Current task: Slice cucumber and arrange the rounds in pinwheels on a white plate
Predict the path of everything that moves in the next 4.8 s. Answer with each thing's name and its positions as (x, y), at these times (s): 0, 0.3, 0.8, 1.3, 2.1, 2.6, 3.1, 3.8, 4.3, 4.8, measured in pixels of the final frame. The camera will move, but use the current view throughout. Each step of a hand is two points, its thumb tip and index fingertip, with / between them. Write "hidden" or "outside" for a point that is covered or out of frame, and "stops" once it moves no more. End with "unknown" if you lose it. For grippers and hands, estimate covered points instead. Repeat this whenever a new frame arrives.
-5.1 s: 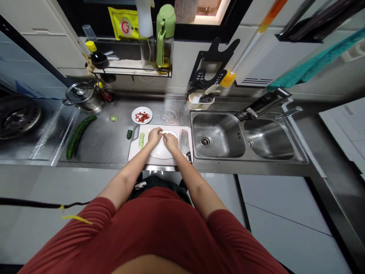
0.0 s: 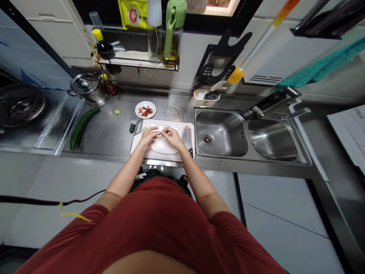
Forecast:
thin cucumber slice: (160, 133) (160, 133) (163, 132) (165, 132) (166, 129) stops
right hand: (163, 132)/(162, 133) (163, 133)/(162, 134) (165, 135)/(164, 136) (167, 133)/(167, 134) (168, 129)/(168, 129) (167, 129)/(167, 128) (167, 129)/(168, 127) (170, 129)/(171, 127) stops

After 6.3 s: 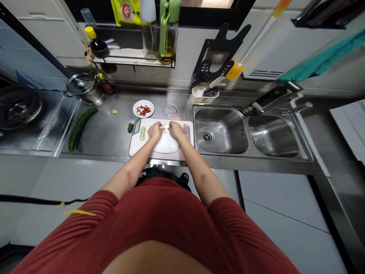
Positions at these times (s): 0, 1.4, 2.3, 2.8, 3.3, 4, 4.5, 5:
thin cucumber slice: hidden hidden (142, 138) (142, 138) (141, 139) (147, 131) (160, 128) (164, 131)
left hand: (163, 128)/(162, 127) (160, 133)/(163, 130) (136, 139)/(137, 135) (141, 139)/(139, 139) (141, 139)/(140, 140) (146, 130)/(144, 130) (158, 128)/(155, 125) (161, 129)/(157, 124)
right hand: (169, 128)/(169, 127) (171, 134)/(169, 132) (175, 148)/(174, 146) (176, 148)/(174, 146) (176, 149)/(175, 147) (173, 146)/(172, 144) (170, 131)/(169, 127) (168, 128)/(167, 130)

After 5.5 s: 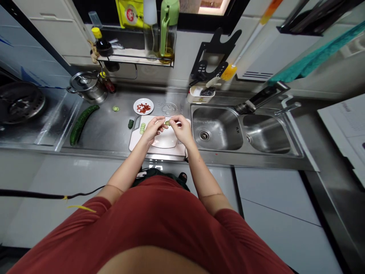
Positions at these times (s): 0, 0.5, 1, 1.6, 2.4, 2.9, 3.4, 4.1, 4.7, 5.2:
thin cucumber slice: (167, 123) (170, 120) (171, 123) (173, 133) stops
left hand: (166, 119)/(165, 119) (170, 123)/(167, 116) (171, 124)/(169, 116) (172, 132)/(172, 128) stops
right hand: (171, 120)/(170, 123) (173, 123)/(172, 125) (174, 124)/(174, 126) (175, 133)/(173, 133) (174, 134)/(173, 134) stops

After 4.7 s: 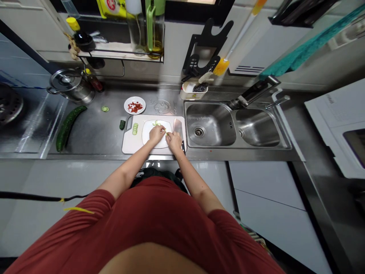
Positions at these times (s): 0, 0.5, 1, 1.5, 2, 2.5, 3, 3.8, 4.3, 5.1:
thin cucumber slice: hidden hidden hidden hidden (134, 133) (134, 133) (134, 132) (153, 134) (159, 135) (160, 137)
left hand: (165, 131)/(165, 130) (165, 131)/(165, 130) (163, 132)/(164, 131) (163, 133)/(164, 132) (151, 133)/(151, 133) (131, 134)/(131, 133) (134, 134)/(132, 133) (152, 132)/(151, 130) (160, 137)/(159, 133) (156, 131)/(159, 141)

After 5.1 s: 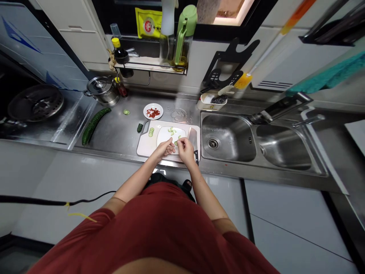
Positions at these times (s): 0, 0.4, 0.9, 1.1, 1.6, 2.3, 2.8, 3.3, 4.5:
left hand: (173, 137)/(174, 147) (176, 140)/(177, 148) (176, 142)/(174, 143) (176, 143)/(174, 142) (176, 143)/(174, 141) (181, 140)/(178, 137) (179, 140)/(178, 138) (177, 140)/(178, 139) (178, 143)/(181, 141)
right hand: (179, 141)/(178, 143) (178, 143)/(176, 145) (177, 144)/(176, 146) (177, 144)/(176, 146) (177, 144)/(177, 146) (184, 139)/(182, 139) stops

